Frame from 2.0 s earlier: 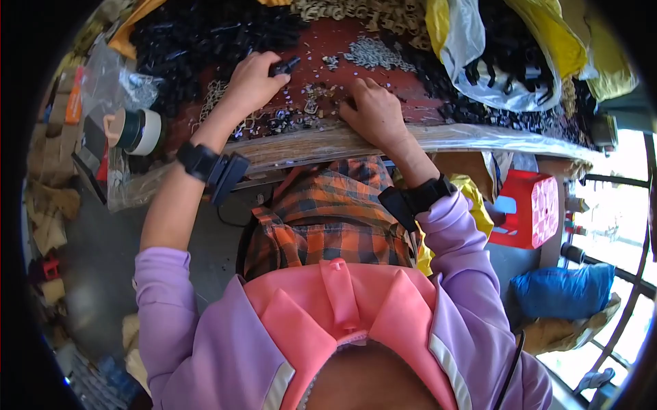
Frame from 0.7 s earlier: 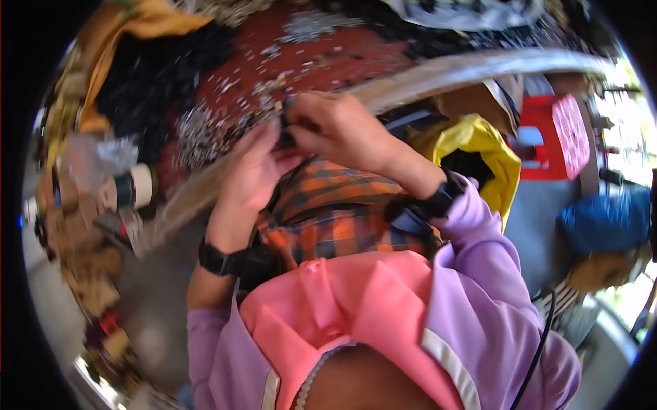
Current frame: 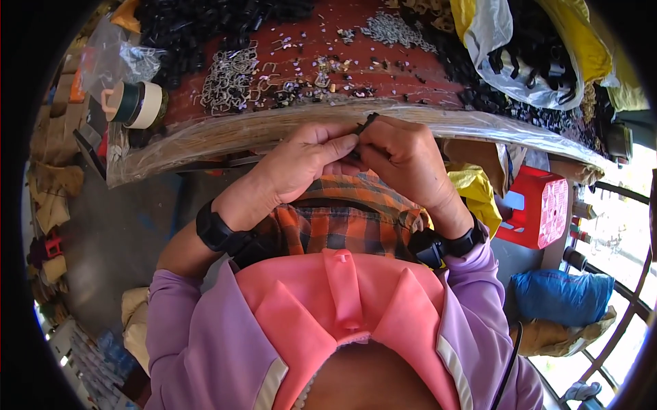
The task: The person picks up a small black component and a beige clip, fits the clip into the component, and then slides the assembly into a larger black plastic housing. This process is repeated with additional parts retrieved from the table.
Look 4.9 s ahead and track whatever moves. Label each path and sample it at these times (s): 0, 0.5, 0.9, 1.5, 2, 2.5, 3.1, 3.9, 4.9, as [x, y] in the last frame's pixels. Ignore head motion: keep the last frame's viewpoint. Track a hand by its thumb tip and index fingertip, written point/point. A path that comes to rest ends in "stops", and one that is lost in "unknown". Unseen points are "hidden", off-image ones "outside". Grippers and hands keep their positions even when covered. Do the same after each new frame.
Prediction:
small black plastic component: [362, 133] [348, 138] [320, 112] [281, 93] [292, 84] [296, 86] [318, 104] [322, 110] outside
left hand: [353, 136]/[369, 135] [337, 136]/[354, 136] [304, 112]/[324, 112] [264, 99]/[281, 94] [271, 87]/[290, 84] [276, 91]/[296, 87] [299, 110]/[314, 105] [306, 120]/[321, 116] outside
right hand: [367, 149]/[369, 144] [357, 147]/[355, 141] [335, 116]/[334, 106] [331, 68]/[332, 62] [324, 96]/[319, 97] [328, 104]/[332, 101] [339, 104]/[337, 108] [331, 129]/[346, 120] [411, 111]/[419, 109]

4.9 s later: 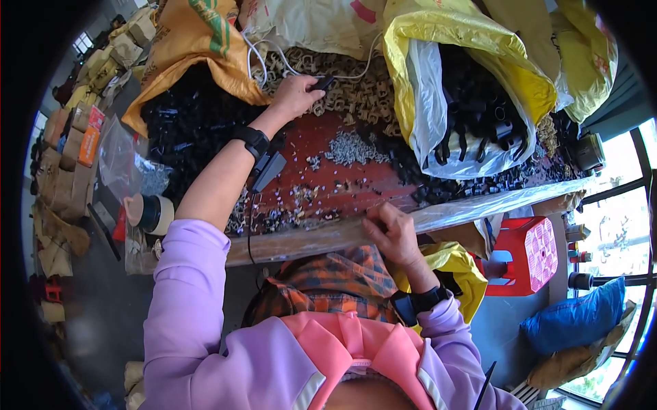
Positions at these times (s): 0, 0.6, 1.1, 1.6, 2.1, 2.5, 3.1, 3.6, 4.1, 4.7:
small black plastic component: [322, 83] [335, 64] [325, 56] [312, 47] [285, 174] [304, 219] [333, 247] [323, 247] [318, 275] [312, 246]
beige plastic clip: hidden hidden hidden hidden [304, 191] [321, 232] [333, 239] [343, 246] [326, 270] [310, 250]
left hand: [323, 93]/[317, 86] [336, 66]/[335, 51] [331, 101]/[329, 92] [314, 57]/[313, 61] [271, 179]/[289, 175] [291, 226]/[311, 215] [322, 265]/[331, 246] [309, 243]/[323, 241] [309, 260]/[326, 266] [301, 248]/[315, 247]
right hand: [369, 222]/[375, 219] [368, 223]/[371, 218] [364, 217]/[367, 214] [366, 217]/[368, 213] [361, 213]/[366, 204] [334, 238]/[321, 219] [331, 260]/[332, 246] [340, 252]/[339, 225] [328, 289]/[322, 257] [404, 175]/[415, 171]

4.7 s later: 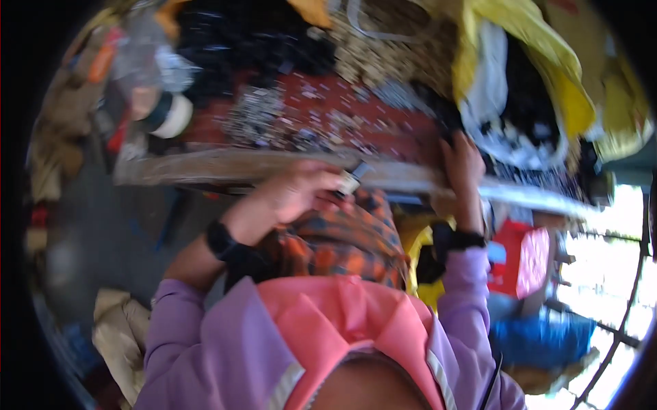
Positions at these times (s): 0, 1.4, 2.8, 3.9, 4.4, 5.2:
small black plastic component: [350, 180] [366, 189] [334, 163] [329, 156] [344, 172] [339, 184]
black plastic housing with strap: hidden hidden hidden [495, 124] [380, 161] [368, 184]
left hand: [340, 179]/[351, 183] [362, 177]/[370, 185] [324, 164]/[331, 158] [319, 155]/[323, 155] [330, 169]/[337, 163] [334, 180]/[340, 172]
right hand: [444, 142]/[455, 142] [363, 191]/[373, 177] [474, 112]/[489, 103] [485, 128]/[484, 113] [390, 157]/[390, 146] [374, 204]/[374, 180]

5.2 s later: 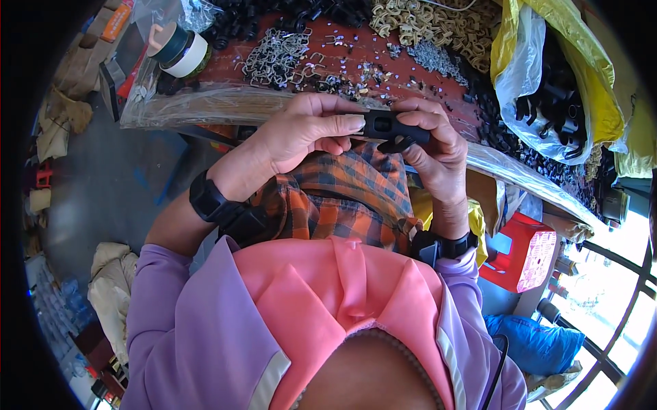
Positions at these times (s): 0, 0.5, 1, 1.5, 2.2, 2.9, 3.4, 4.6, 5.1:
black plastic housing with strap: [395, 128] [394, 145] [386, 133] [401, 169] [486, 254] [427, 192] [424, 180] hidden hidden
small black plastic component: hidden hidden hidden hidden hidden hidden hidden [305, 44] [289, 79]
left hand: [358, 120]/[364, 115] [362, 128]/[367, 126] [368, 116]/[370, 120] [392, 144]/[396, 121] [287, 36]/[292, 31] [481, 133]/[467, 152] [464, 123]/[456, 123] [282, 34]/[301, 28] [263, 73]/[276, 65]
right hand: [400, 150]/[403, 124] [389, 160]/[400, 133] [377, 147]/[397, 114] [391, 206]/[378, 127] [496, 243]/[497, 238] [443, 204]/[443, 153] [448, 188]/[443, 146] [356, 95]/[354, 88] [326, 84]/[326, 78]

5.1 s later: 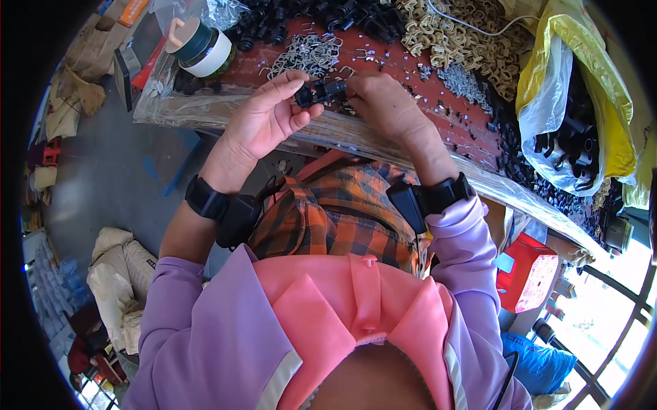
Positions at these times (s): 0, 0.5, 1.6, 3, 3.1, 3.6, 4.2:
small black plastic component: [319, 92] [319, 88] [332, 82] [344, 84] [353, 90] [373, 108] [372, 117]
left hand: [293, 83]/[307, 75] [297, 91]/[317, 76] [349, 95]/[353, 92] [361, 101]/[365, 89] [361, 100]/[369, 91] [361, 105]/[375, 102] [368, 112]/[378, 113]
right hand: [355, 99]/[356, 93] [358, 100]/[357, 91] [372, 98]/[375, 97] [372, 109]/[375, 103] [376, 111]/[380, 106] [379, 125]/[382, 114] [381, 124]/[382, 117]

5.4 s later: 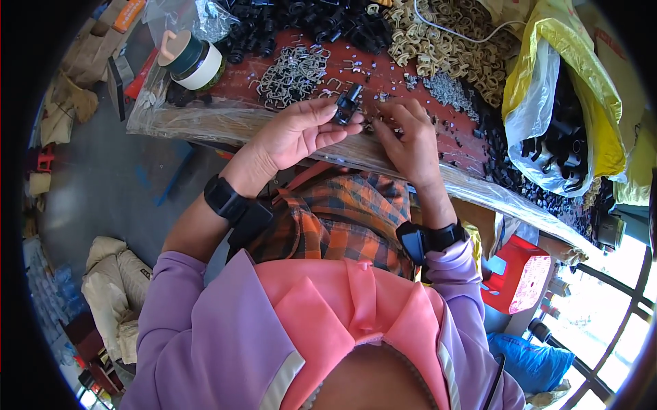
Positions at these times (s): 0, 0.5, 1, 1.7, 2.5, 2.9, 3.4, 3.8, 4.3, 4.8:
small black plastic component: [347, 107] [320, 91] [321, 88] [354, 97] [365, 111] [372, 121] [376, 131] [374, 134] [379, 129] [378, 127]
left hand: [329, 106]/[348, 105] [302, 94]/[319, 92] [305, 95]/[319, 87] [337, 106]/[350, 97] [346, 115]/[360, 107] [351, 123]/[367, 116] [360, 130]/[370, 133] [362, 132]/[372, 136] [364, 126]/[372, 126] [363, 125]/[372, 121]
right hand: [379, 125]/[382, 107] [348, 97]/[355, 83] [351, 93]/[363, 84] [379, 114]/[380, 116] [384, 125]/[383, 122] [394, 131]/[397, 133] [382, 144]/[391, 143] [380, 141]/[385, 141] [383, 142]/[388, 138] [382, 143]/[391, 141]

